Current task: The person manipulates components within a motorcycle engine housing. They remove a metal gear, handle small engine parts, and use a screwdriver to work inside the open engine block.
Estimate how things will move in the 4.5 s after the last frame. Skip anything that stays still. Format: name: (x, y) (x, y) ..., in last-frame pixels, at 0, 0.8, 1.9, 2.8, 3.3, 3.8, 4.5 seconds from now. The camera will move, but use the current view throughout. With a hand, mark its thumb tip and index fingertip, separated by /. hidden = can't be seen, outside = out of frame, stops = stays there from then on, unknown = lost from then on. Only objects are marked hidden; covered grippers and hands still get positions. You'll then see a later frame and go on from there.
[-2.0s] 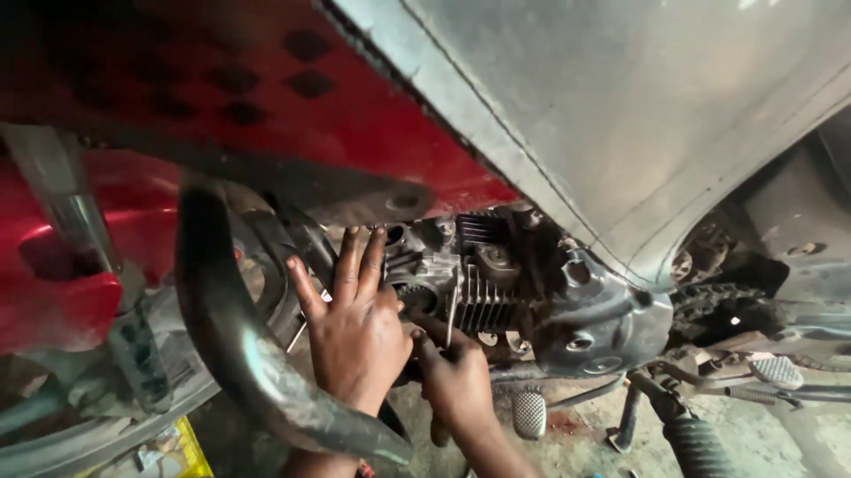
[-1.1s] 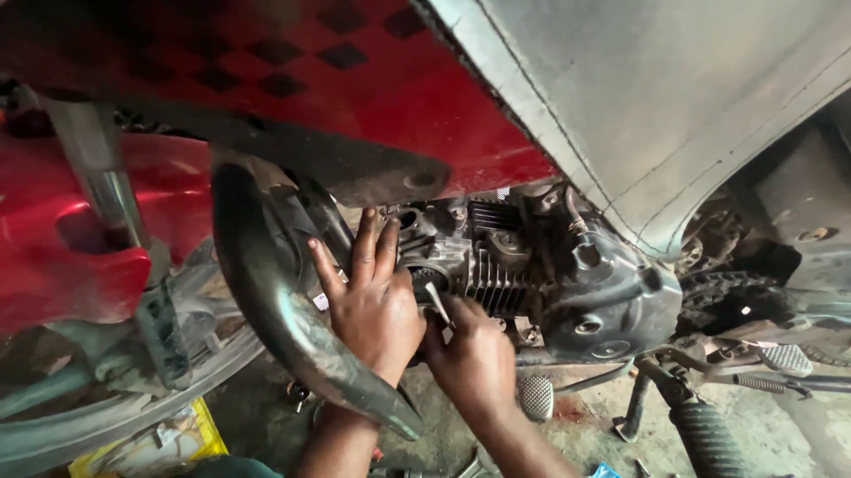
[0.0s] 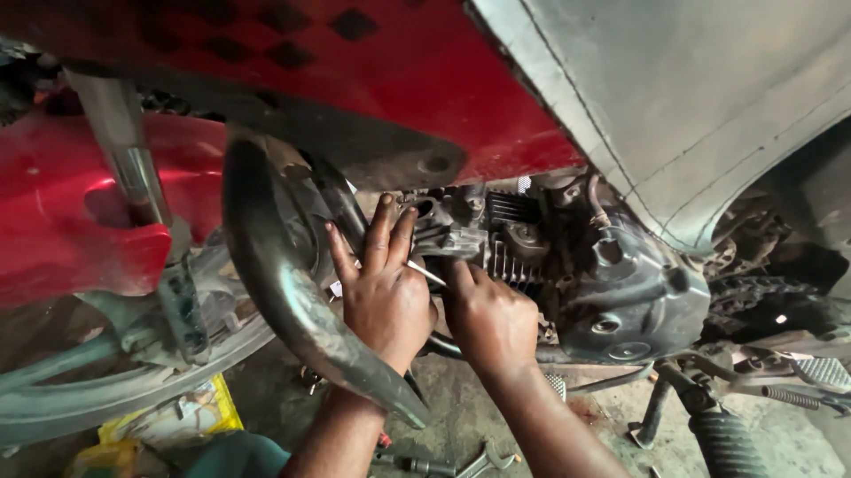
yellow-handled screwdriver: (459, 292) (478, 327) (466, 356) (476, 372) (450, 317) (465, 324) (466, 333)
metal timing gear: (428, 272) (444, 281) (442, 272) (450, 273) hidden hidden (437, 289)
left hand: (415, 284)/(416, 262) (426, 293)/(419, 280) (430, 281)/(421, 271) (429, 279)/(426, 265) (439, 285)/(433, 242) unknown
right hand: (460, 287)/(459, 275) (456, 317)/(461, 288) (460, 311)/(445, 302) (461, 324)/(455, 282) (443, 319)/(444, 320) (450, 333)/(456, 275) (452, 329)/(451, 275)

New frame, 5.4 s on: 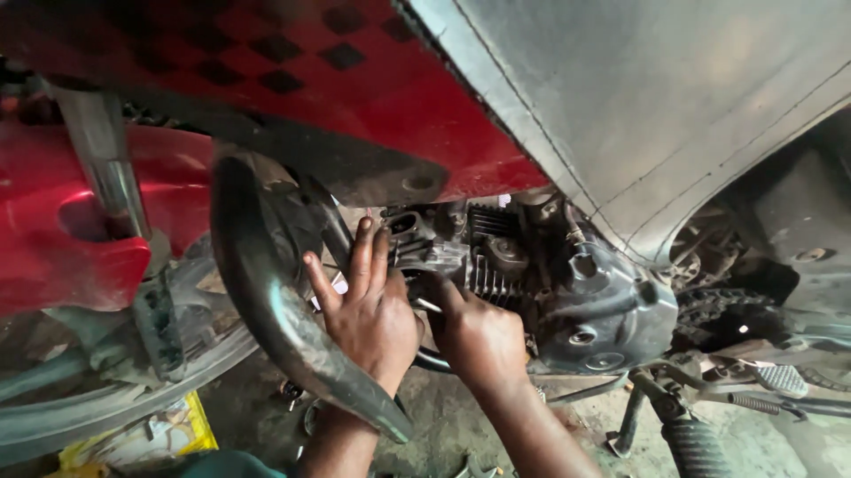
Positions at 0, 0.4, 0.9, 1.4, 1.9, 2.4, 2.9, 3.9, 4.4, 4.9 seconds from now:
yellow-handled screwdriver: (447, 313) (440, 305) (437, 304) (469, 317) (469, 314) (456, 310) (454, 308) (458, 308) (459, 353) (442, 360)
left hand: (402, 298)/(393, 279) (396, 300)/(396, 293) (401, 294)/(396, 275) (404, 297)/(398, 285) (397, 301)/(400, 298) (398, 303)/(401, 297) (399, 293)/(404, 289) (408, 296)/(418, 282) stops
right hand: (437, 310)/(442, 282) (445, 302)/(447, 295) (442, 303)/(445, 296) (441, 306)/(448, 303) (444, 300)/(450, 280) (446, 302)/(442, 282) (451, 304)/(455, 287) (455, 303)/(457, 279) (432, 316)/(431, 296) (416, 330)/(422, 296)

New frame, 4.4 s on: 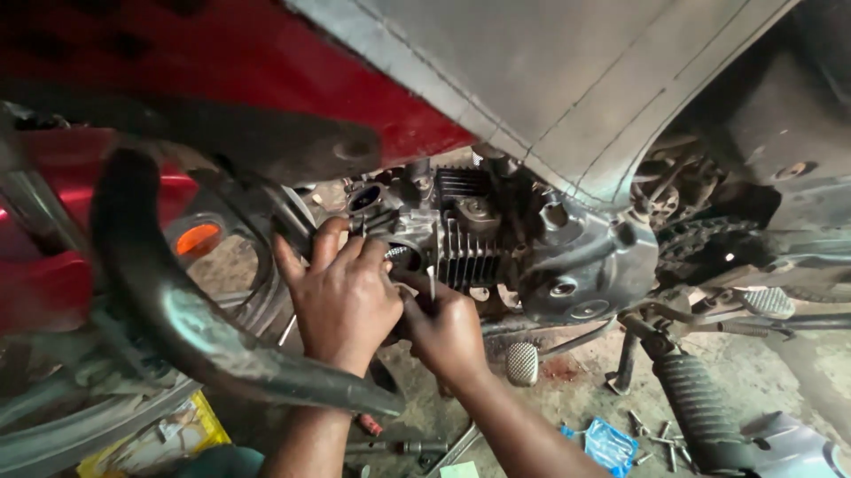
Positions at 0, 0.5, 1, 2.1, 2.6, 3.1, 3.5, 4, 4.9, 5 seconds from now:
yellow-handled screwdriver: (436, 325) (420, 334) (421, 335) (419, 340) (427, 358) stops
left hand: (380, 268)/(379, 256) (382, 285)/(379, 258) (387, 280)/(394, 263) (383, 262)/(374, 264) (383, 266)/(373, 264) (397, 291)/(379, 267) (394, 297)/(375, 277) (385, 274)/(374, 271) (387, 270)/(376, 270) (387, 267)/(376, 269)
right hand: (404, 291)/(402, 271) (388, 308)/(392, 272) (391, 309)/(387, 275) (398, 289)/(389, 274) (404, 293)/(401, 316) (409, 300)/(402, 314) (412, 301)/(398, 308) (405, 291)/(396, 309) (401, 305)/(392, 306) (402, 306)/(392, 305)

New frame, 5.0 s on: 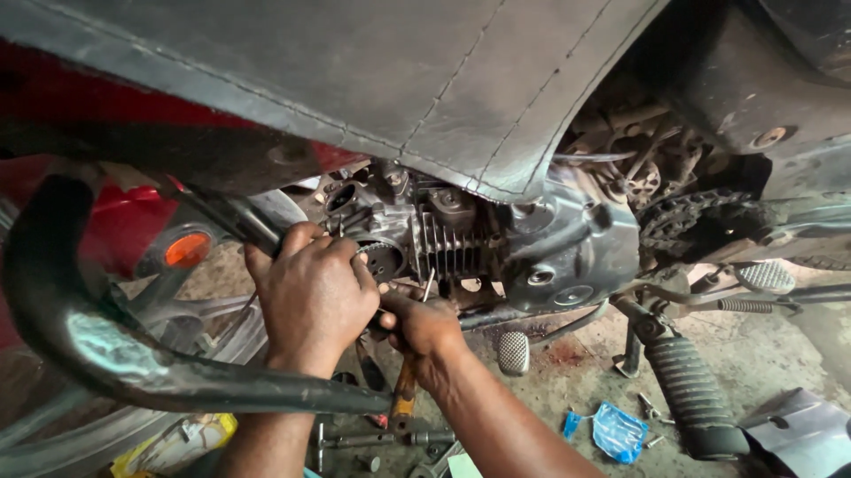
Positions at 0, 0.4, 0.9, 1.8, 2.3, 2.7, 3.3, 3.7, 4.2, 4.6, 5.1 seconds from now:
left hand: (360, 258)/(351, 260) (357, 267)/(347, 265) (351, 278)/(341, 274) (350, 276)/(344, 276) (355, 277)/(345, 270) (366, 274)/(346, 262) (351, 275)/(345, 263) (361, 269)/(356, 247) (368, 258)/(358, 261) (365, 261)/(357, 263) (359, 257)/(353, 263)
right hand: (385, 296)/(376, 296) (384, 291)/(381, 300) (384, 291)/(383, 284) (379, 307)/(376, 274) (379, 293)/(377, 269) (373, 288)/(380, 256) (376, 292)/(375, 269) (375, 308)/(375, 267) (376, 313)/(372, 284) (378, 307)/(375, 265) (385, 290)/(384, 306)

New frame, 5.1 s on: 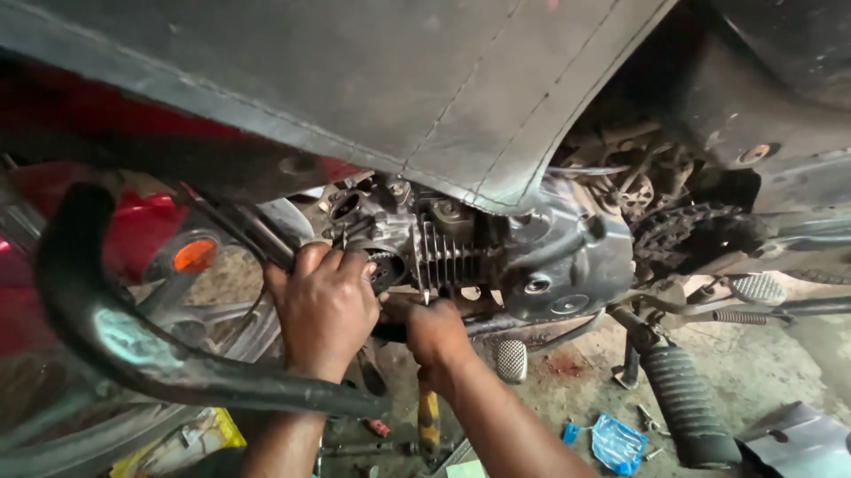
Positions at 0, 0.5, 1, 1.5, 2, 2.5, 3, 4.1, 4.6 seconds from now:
yellow-handled screwdriver: (427, 372) (408, 372) (398, 372) (399, 371) (402, 371) (402, 369) (402, 370) stops
left hand: (365, 268)/(360, 274) (361, 279)/(358, 276) (356, 282)/(352, 273) (349, 278)/(350, 275) (351, 281)/(351, 278) (353, 279)/(353, 281) (353, 278)/(354, 279) (338, 294)/(341, 290) (343, 281)/(343, 280)
right hand: (390, 300)/(389, 316) (394, 303)/(395, 316) (377, 301)/(388, 324) (373, 300)/(382, 320) (375, 302)/(375, 315) (377, 303)/(376, 316) (376, 305)/(382, 320) (384, 297)/(388, 290) (388, 309)/(378, 287)

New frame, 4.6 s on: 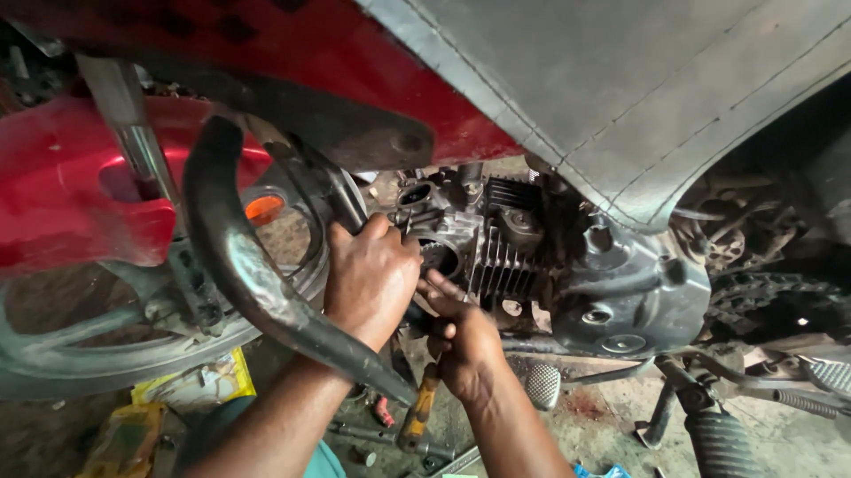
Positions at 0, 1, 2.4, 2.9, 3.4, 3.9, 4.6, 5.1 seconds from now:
yellow-handled screwdriver: (436, 361) (434, 354) (445, 344) (451, 341) (457, 322) (467, 345) (482, 364) (473, 356)
metal timing gear: (435, 262) (429, 257) (434, 256) (427, 254) (423, 250) (418, 247) (419, 269) (421, 268)
left hand: (407, 259)/(406, 258) (404, 256)/(402, 259) (409, 257)/(403, 263) (401, 255)/(399, 259) (389, 256)/(395, 262) (390, 249)/(398, 257) (385, 269)/(386, 286) (388, 273)/(390, 286)
right hand: (439, 296)/(430, 273) (429, 297)/(422, 264) (426, 290)/(432, 262) (422, 293)/(427, 263) (464, 307)/(462, 279) (457, 361)/(458, 328) (445, 333)/(440, 315) (442, 326)/(438, 313)

